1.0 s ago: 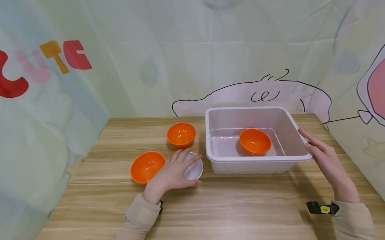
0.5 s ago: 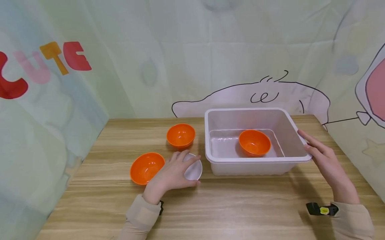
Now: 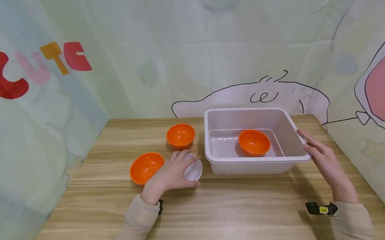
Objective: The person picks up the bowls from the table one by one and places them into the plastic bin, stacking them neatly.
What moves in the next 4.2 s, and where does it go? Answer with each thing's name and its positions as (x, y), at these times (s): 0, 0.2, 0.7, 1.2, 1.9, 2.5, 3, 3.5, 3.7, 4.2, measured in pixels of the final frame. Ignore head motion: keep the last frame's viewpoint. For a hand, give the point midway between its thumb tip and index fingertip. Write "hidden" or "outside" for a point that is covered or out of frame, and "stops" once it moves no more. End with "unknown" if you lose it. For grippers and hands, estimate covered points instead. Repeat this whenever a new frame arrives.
white bowl: (188, 167) (188, 167) (188, 167) (183, 164) (186, 157) (196, 149) (206, 142) (219, 135) (224, 133) (228, 129)
left hand: (193, 169) (193, 168) (193, 169) (188, 166) (192, 159) (205, 151) (213, 145) (225, 139) (229, 136) (234, 130)

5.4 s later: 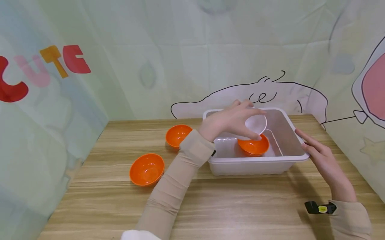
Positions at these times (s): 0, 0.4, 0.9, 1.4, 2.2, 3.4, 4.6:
white bowl: (250, 124) (254, 125) (255, 127) (254, 129) (254, 132) (255, 138) (253, 141)
left hand: (254, 126) (258, 127) (260, 129) (260, 131) (258, 133) (260, 140) (257, 140)

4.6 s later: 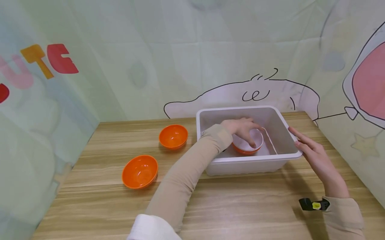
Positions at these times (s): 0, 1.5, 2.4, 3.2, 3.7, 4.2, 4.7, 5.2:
left hand: (251, 139) (262, 130) (259, 135) (238, 136) (223, 139) (208, 142) (193, 150) (179, 157)

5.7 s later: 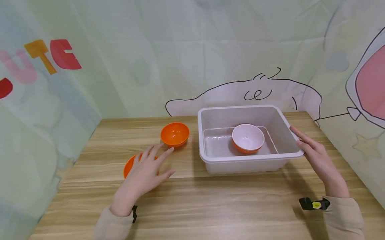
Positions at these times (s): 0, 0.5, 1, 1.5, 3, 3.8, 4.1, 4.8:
orange bowl: (141, 169) (141, 169) (141, 169) (142, 168) (143, 166) (150, 161) (154, 159) (162, 148)
left hand: (167, 159) (159, 162) (154, 163) (153, 164) (152, 163) (159, 158) (163, 156) (170, 146)

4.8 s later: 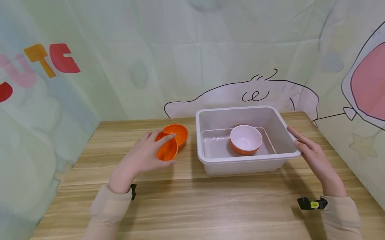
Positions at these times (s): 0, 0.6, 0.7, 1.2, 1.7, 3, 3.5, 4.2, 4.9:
orange bowl: (161, 149) (169, 140) (171, 138) (179, 131) (186, 129) (211, 119) (220, 118) (234, 118) (247, 119)
left hand: (168, 148) (178, 139) (179, 138) (187, 132) (194, 129) (218, 121) (226, 119) (240, 118) (253, 120)

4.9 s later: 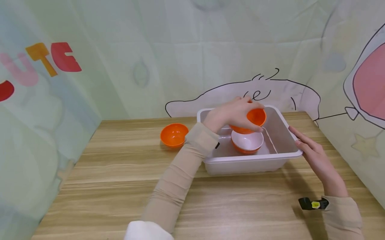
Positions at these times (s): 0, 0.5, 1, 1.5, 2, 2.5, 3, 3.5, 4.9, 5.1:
orange bowl: (248, 119) (250, 122) (251, 124) (250, 127) (248, 130) (247, 133) (247, 135) stops
left hand: (254, 119) (256, 123) (257, 124) (256, 127) (254, 129) (253, 133) (253, 134) (252, 135) (253, 129) (251, 129)

